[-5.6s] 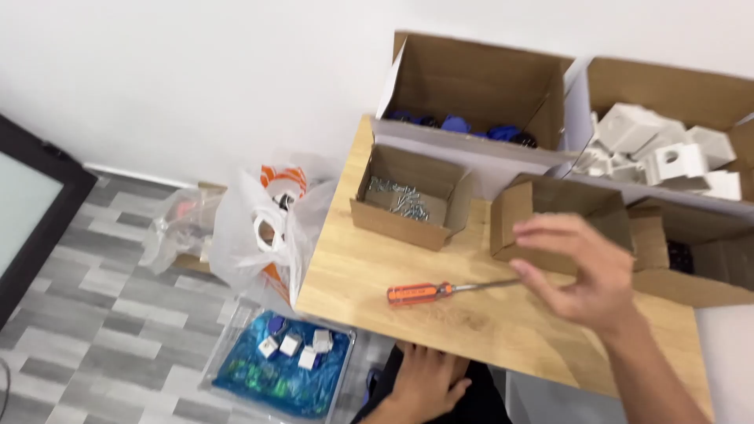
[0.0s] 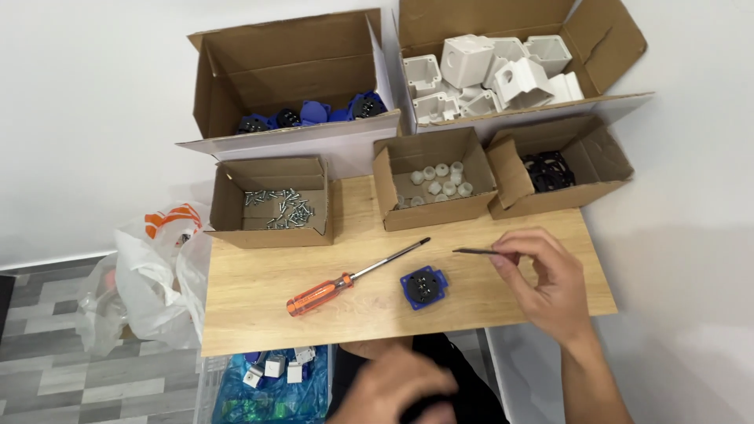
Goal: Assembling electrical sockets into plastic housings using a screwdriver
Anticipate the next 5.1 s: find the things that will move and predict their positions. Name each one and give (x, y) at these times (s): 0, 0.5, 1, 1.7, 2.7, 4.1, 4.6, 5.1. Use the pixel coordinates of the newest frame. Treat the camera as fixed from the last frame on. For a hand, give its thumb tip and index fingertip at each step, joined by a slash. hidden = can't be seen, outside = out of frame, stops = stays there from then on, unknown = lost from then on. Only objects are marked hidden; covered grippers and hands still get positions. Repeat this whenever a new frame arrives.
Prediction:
black rubber gasket: (476, 251) (483, 269) (462, 281) (432, 285) (434, 287) (435, 294) stops
left hand: (445, 379)/(436, 358) (448, 304)/(429, 268) (435, 328)/(427, 264) (437, 317)/(419, 259) (436, 314)/(430, 285) (426, 310)/(425, 311) (431, 316)/(424, 311) (433, 323)/(421, 290)
right hand: (494, 260)/(495, 253) (500, 275)/(496, 261) (479, 294)/(479, 282) (456, 293)/(446, 288) (453, 300)/(449, 297) (458, 304)/(450, 306) (454, 308)/(445, 310) (452, 314)/(444, 305)

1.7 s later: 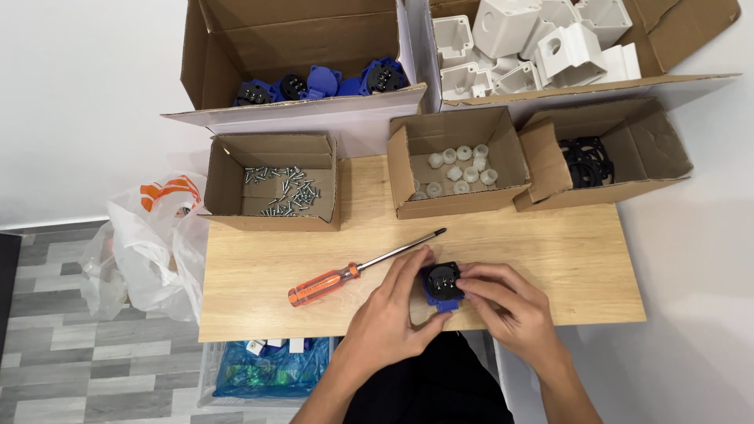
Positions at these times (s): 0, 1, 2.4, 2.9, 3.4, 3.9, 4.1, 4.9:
blue socket with black core: (442, 286) (445, 285) (445, 286) (446, 286) (441, 284) (447, 286) (453, 286) (462, 296)
black rubber gasket: (443, 278) (446, 280) (446, 288) (446, 288) (441, 285) (447, 290) (452, 289) (461, 298)
left hand: (447, 313)/(431, 249) (446, 310)/(441, 279) (435, 305)/(434, 306) (442, 314)/(433, 306) (443, 320)/(432, 284) (449, 312)/(437, 273) (456, 308)/(447, 270) (449, 286)/(452, 276)
right hand: (470, 289)/(458, 282) (465, 296)/(462, 293) (470, 299)/(462, 301) (466, 304)/(456, 306) (463, 310)/(455, 300) (466, 279)/(458, 266) (469, 282)/(469, 269) (475, 286)/(473, 277)

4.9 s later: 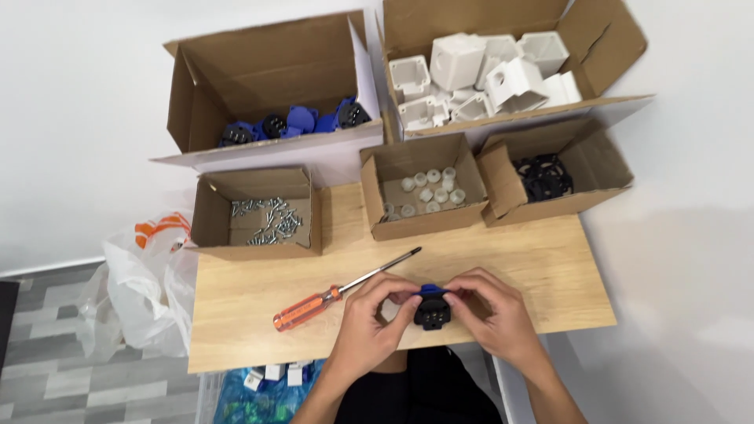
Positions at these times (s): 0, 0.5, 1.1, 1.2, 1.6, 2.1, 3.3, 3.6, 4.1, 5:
blue socket with black core: (431, 307) (431, 310) (405, 299) (403, 299) (396, 292) (393, 289) (385, 277) (377, 276) (371, 278) (428, 293)
black rubber gasket: (432, 310) (433, 311) (406, 301) (404, 302) (400, 292) (397, 291) (388, 278) (380, 275) (377, 276) hidden
white plastic housing: (515, 86) (515, 86) (515, 86) (515, 86) (505, 70) (514, 83) (444, 275) (448, 275) (446, 284) (444, 294)
left hand: (419, 299)/(421, 290) (422, 310)/(421, 296) (416, 321)/(409, 275) (416, 319)/(406, 270) (409, 316)/(398, 263) (406, 315)/(394, 262) (394, 306)/(378, 257) (392, 306)/(366, 256) (391, 312)/(359, 259) (436, 326)/(427, 265)
right hand: (446, 298)/(444, 289) (448, 301)/(443, 294) (447, 263)/(446, 256) (483, 194)/(482, 186) (471, 76)/(511, 24) (486, 95)/(519, 65) (422, 305)/(454, 255) (432, 307)/(455, 247) (435, 319)/(449, 252) (421, 322)/(427, 261)

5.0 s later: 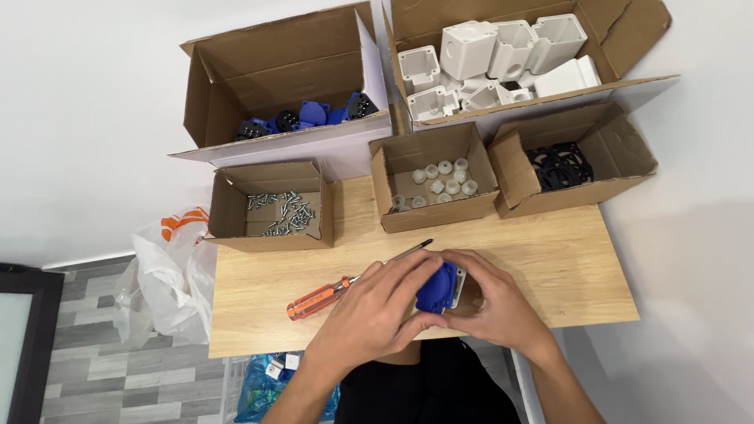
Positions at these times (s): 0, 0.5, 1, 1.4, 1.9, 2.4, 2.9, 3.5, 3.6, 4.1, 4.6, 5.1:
blue socket with black core: (436, 287) (439, 285) (441, 286) (441, 287) (440, 284) (442, 283) (424, 294) (413, 294) stops
white plastic housing: (456, 289) (456, 287) (456, 287) (454, 288) (449, 290) (438, 292) (420, 302) (407, 302) (407, 300) (407, 304) stops
small white threaded plug: hidden hidden hidden hidden hidden hidden hidden (458, 209) (467, 239) (462, 287) (441, 300) (440, 304)
left hand: (444, 320)/(435, 260) (451, 316)/(450, 260) (452, 314)/(450, 258) (452, 319)/(450, 260) (447, 329)/(451, 264) (444, 326)/(446, 268) (435, 323)/(420, 276) (420, 322)/(415, 287) (426, 321)/(415, 283) (425, 315)/(412, 278) (428, 318)/(405, 276) (427, 323)/(405, 278)
right hand: (431, 317)/(437, 256) (433, 315)/(441, 249) (432, 315)/(440, 245) (432, 316)/(441, 247) (446, 325)/(436, 243) (410, 185)/(401, 173) (434, 182)/(434, 182) (459, 220)/(448, 203) (469, 252)/(459, 235) (460, 305)/(459, 281) (439, 316)/(441, 299) (439, 317)/(441, 302)

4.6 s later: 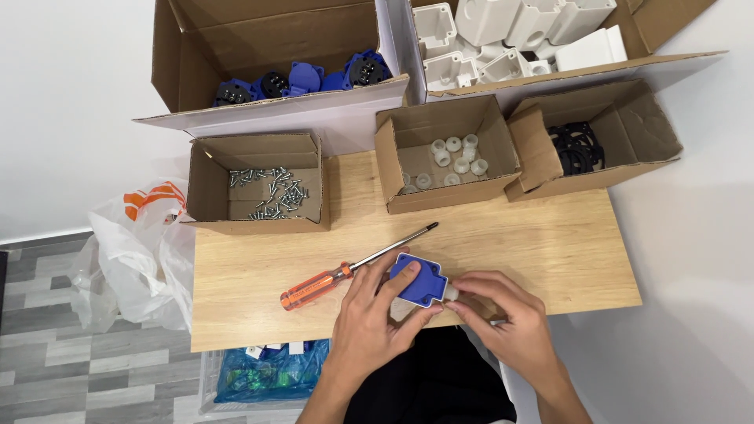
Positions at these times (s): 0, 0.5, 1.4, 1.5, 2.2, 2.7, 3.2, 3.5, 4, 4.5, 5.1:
orange-handled screwdriver: (356, 265) (356, 265) (356, 265) (356, 265) (356, 265) (356, 265) (356, 265) (365, 265) (279, 276) (196, 200) (215, 194)
left hand: (439, 310)/(416, 266) (439, 316)/(418, 270) (436, 318)/(406, 265) (436, 317)/(407, 263) (433, 318)/(405, 268) (434, 321)/(422, 276) (388, 317)/(370, 274) (343, 306)/(336, 273) (209, 328)/(174, 310) (143, 235)/(63, 217) (187, 209)/(145, 184)

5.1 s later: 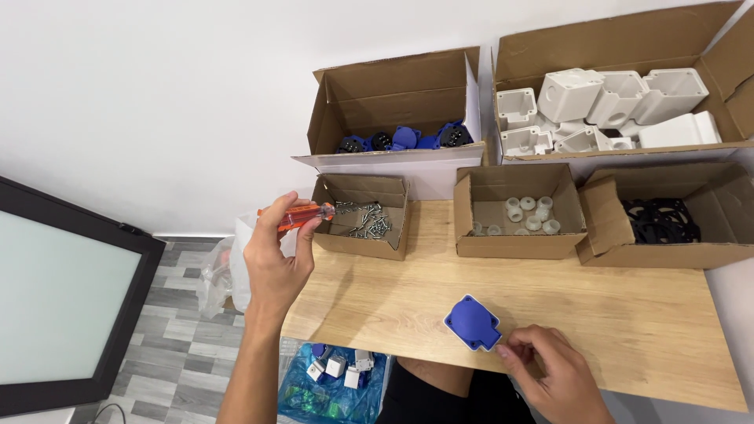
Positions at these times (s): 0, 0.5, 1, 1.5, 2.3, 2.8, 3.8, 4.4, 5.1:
orange-handled screwdriver: (329, 212) (309, 219) (314, 231) (374, 312) (412, 359) (403, 367) (417, 382) (326, 370) (418, 346)
small silver screw: hidden (392, 193) (384, 203) (489, 297) (533, 357) (530, 372) (536, 385) (435, 359) hidden
left hand: (310, 219)/(294, 197) (269, 245)/(228, 232) (274, 256)/(238, 244) (312, 336)/(275, 316) (357, 369)/(327, 345) (350, 374)/(324, 348) (389, 393)/(334, 357) (270, 377)/(279, 345) (447, 378)/(396, 349)
right hand: (504, 354)/(510, 352) (504, 352)/(510, 352) (505, 353)/(511, 350) (519, 347)/(526, 312) (541, 366)/(542, 359) (533, 384)/(538, 374) (537, 396)/(536, 386) (496, 354)/(512, 320) (486, 346)/(495, 328)

